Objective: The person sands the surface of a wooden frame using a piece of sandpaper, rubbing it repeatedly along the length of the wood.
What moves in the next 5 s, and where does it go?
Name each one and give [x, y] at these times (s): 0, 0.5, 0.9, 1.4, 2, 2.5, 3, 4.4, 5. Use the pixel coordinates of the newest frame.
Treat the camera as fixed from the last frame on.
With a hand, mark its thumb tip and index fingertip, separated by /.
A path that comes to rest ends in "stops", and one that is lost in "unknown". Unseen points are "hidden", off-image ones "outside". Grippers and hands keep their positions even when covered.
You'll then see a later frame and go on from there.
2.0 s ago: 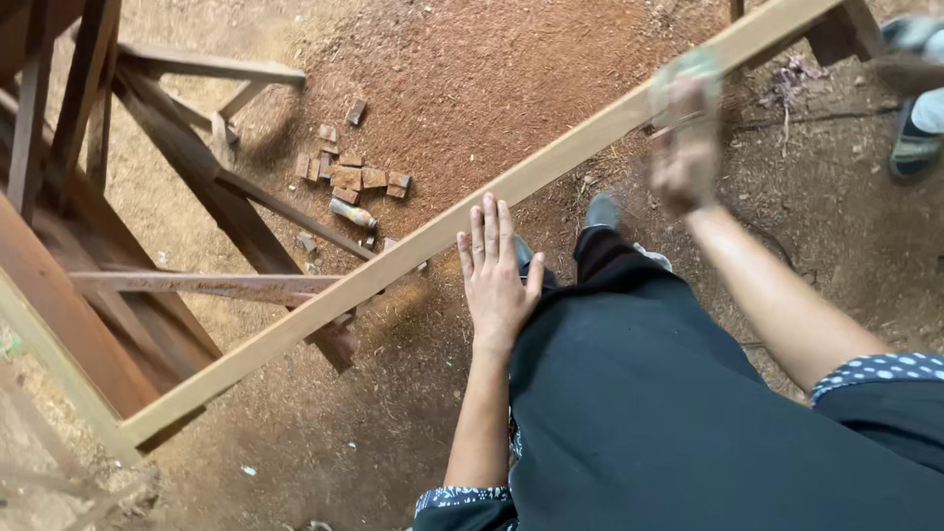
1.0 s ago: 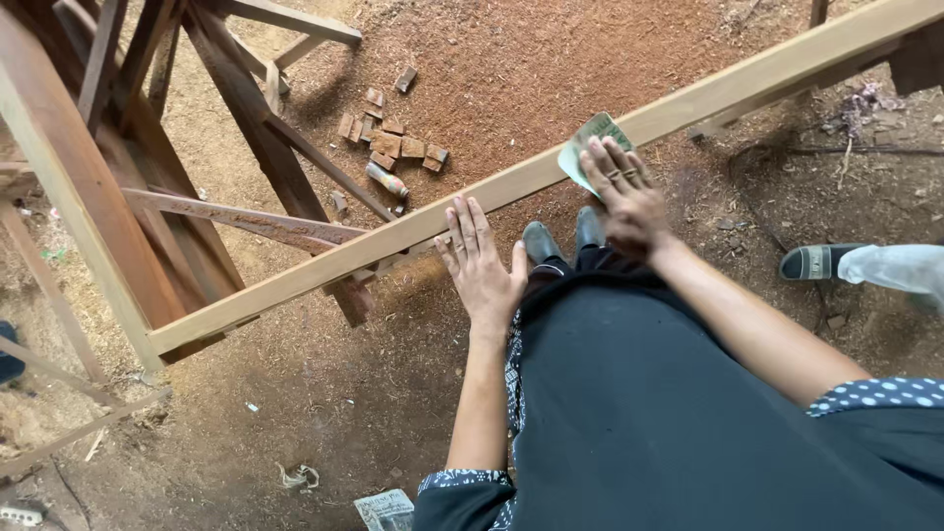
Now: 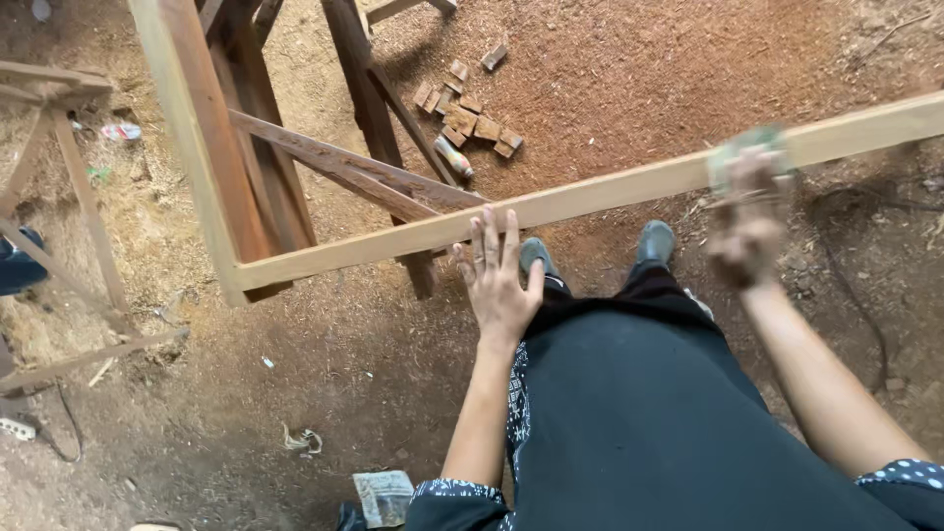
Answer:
green folded sandpaper: [748, 158] [698, 163] [706, 159] [640, 181] [505, 213] [518, 208] [549, 205] [335, 260] [318, 248]
left hand: [541, 260]/[507, 212] [519, 264]/[490, 212] [516, 262]/[474, 212] [531, 259]/[487, 212] [445, 280]/[390, 241] [422, 288]/[373, 244] [423, 291]/[374, 246] [304, 318]/[261, 272] [289, 319]/[245, 274]
right hand: [708, 198]/[708, 161] [660, 204]/[675, 163] [669, 201]/[674, 166] [618, 224]/[624, 185] [507, 250]/[501, 217] [505, 243]/[500, 210] [517, 235]/[524, 201] [347, 287]/[341, 258] [319, 286]/[309, 254]

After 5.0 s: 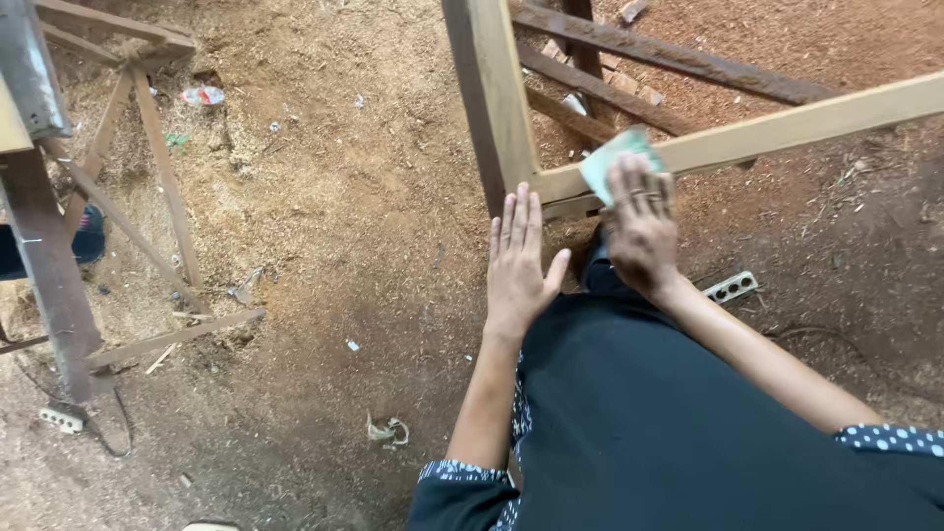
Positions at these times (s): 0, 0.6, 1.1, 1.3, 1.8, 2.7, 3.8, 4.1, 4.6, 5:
green folded sandpaper: [618, 162] [575, 175] [521, 162] [531, 166] [520, 149] [504, 98] [510, 163] [507, 86] outside [481, 12]
left hand: [564, 252]/[529, 193] [509, 265]/[492, 197] [493, 178]/[496, 116] [483, 149]/[494, 94] [464, 82]/[490, 30] [433, 69]/[487, 18] [428, 65]/[481, 19] [421, 30]/outside outside outside
right hand: [604, 212]/[606, 169] [553, 213]/[561, 176] [500, 202]/[512, 164] [498, 197]/[517, 154] [479, 168]/[511, 137] [461, 88]/[506, 91] [474, 145]/[511, 142] [472, 78]/[494, 78] outside [441, 3]/outside

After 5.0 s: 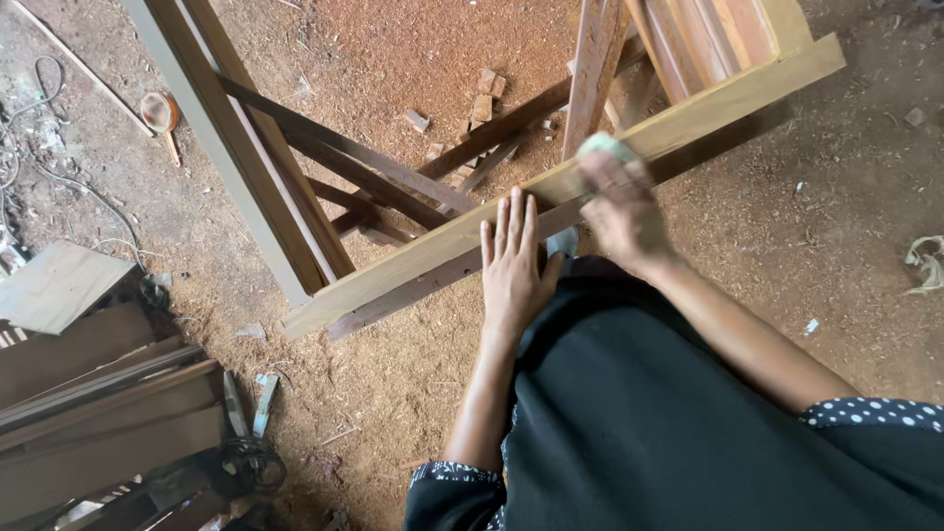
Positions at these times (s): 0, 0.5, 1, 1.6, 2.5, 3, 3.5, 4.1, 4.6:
green folded sandpaper: [605, 156] [659, 116] [566, 164] [561, 156] [518, 183] [481, 207] [471, 201] [384, 241] [361, 282]
left hand: [561, 254]/[527, 198] [549, 258]/[512, 206] [539, 256]/[493, 212] [494, 283]/[449, 235] [445, 303]/[400, 258] [442, 303]/[390, 264] [435, 301]/[382, 269] [374, 334]/[329, 296] [362, 342]/[318, 301]
right hand: [596, 202]/[590, 179] [614, 168]/[609, 143] [565, 202]/[557, 170] [538, 205]/[531, 175] [499, 221]/[495, 199] [477, 243]/[471, 217] [460, 241]/[451, 211] [381, 279]/[379, 251] [365, 312]/[354, 281]

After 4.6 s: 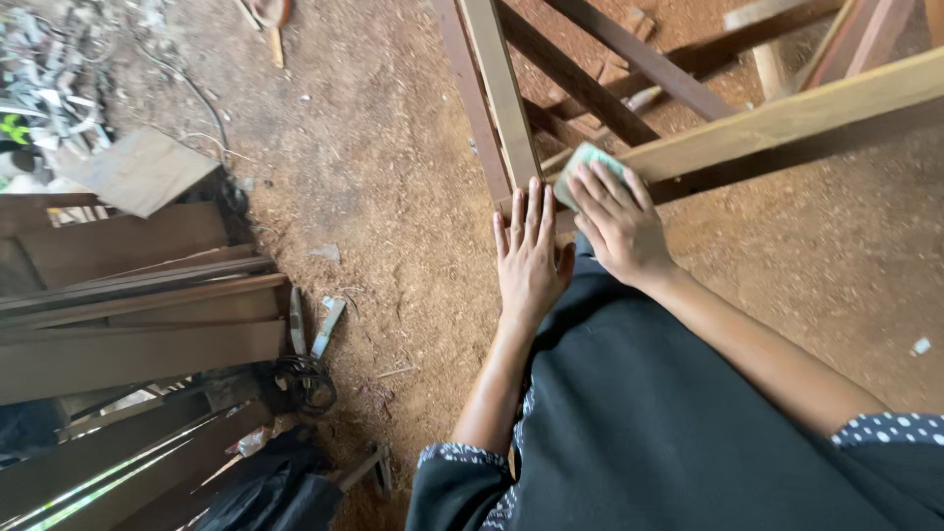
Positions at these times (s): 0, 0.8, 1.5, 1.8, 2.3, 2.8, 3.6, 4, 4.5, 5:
green folded sandpaper: [588, 173] [565, 184] [566, 179] [584, 164] [595, 158] [532, 187] [530, 192] [531, 184] [519, 139] [514, 153]
left hand: [567, 244]/[543, 184] [551, 250]/[522, 192] [498, 269]/[493, 198] [499, 257]/[500, 190] [502, 195]/[514, 135] [495, 160]/[522, 117] [458, 156]/[511, 127] [460, 135]/[510, 101] [436, 102]/[483, 49] [408, 49]/[468, 5]
right hand: [583, 208]/[579, 171] [562, 218]/[554, 185] [539, 213]/[543, 182] [555, 200]/[563, 178] [554, 197]/[570, 170] [513, 214]/[530, 180] [497, 185]/[531, 181] [497, 181]/[531, 174] [493, 137]/[522, 117] [491, 114]/[523, 133]

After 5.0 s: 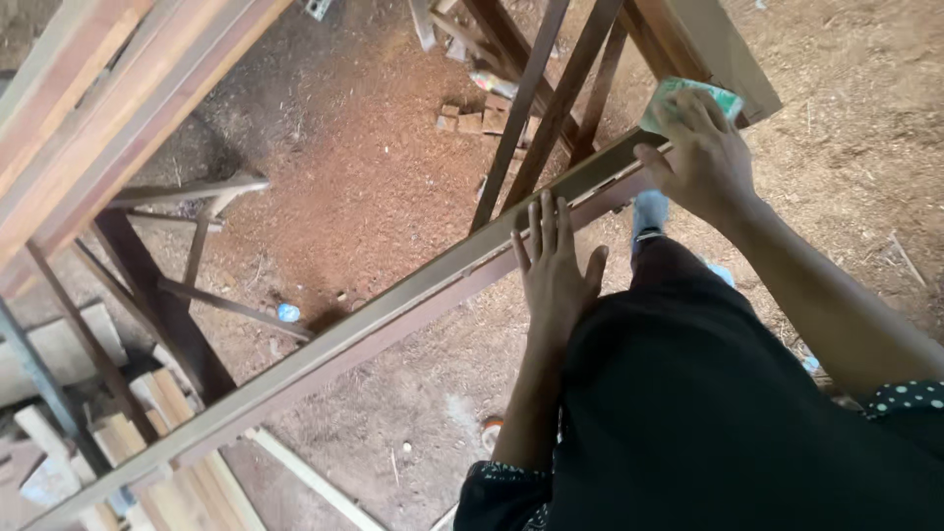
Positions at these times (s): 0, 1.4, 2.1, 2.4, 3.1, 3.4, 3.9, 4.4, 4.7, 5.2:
green folded sandpaper: [689, 105] [607, 176] [603, 164] [619, 143] [664, 118] [685, 99] [635, 122] [618, 126] [578, 164] [596, 150]
left hand: [602, 243]/[554, 194] [590, 245]/[557, 192] [592, 243]/[557, 187] [593, 240]/[558, 190] [581, 245]/[544, 194] [578, 245]/[540, 196] [568, 239]/[519, 200] [548, 247]/[485, 210] [542, 278]/[497, 223] [521, 271]/[490, 223]
right hand: [647, 145]/[660, 106] [604, 202]/[594, 177] [610, 180]/[598, 158] [615, 169]/[602, 143] [633, 150]/[631, 138] [658, 130]/[651, 121] [618, 153]/[607, 135] [601, 163]/[584, 147] [561, 194]/[553, 177] [575, 194]/[565, 166]

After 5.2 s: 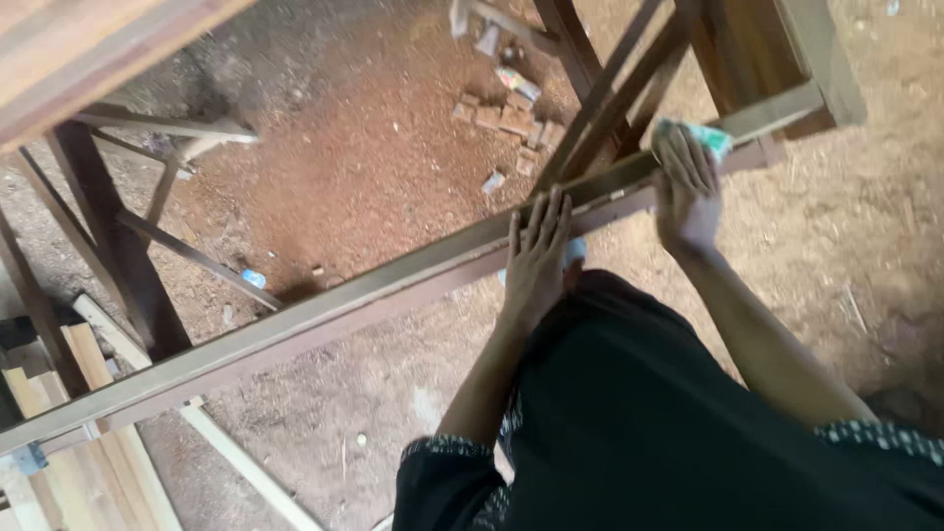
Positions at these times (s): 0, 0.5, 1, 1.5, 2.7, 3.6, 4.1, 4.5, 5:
green folded sandpaper: [690, 143] [654, 161] [623, 179] [666, 146] [574, 188] [576, 194] [552, 205] [534, 209] [549, 207]
left hand: [582, 256]/[566, 200] [586, 255]/[563, 201] [576, 257]/[550, 203] [561, 262]/[527, 206] [568, 254]/[527, 208] [510, 281]/[473, 236] [497, 291]/[460, 242] [511, 285]/[471, 234] [529, 280]/[490, 229]
right hand: [656, 184]/[653, 155] [638, 186]/[636, 165] [619, 210]/[609, 194] [645, 172]/[639, 163] [560, 218]/[548, 197] [547, 228]/[533, 202] [526, 232]/[517, 211] [527, 224]/[517, 211] [543, 237]/[530, 217]

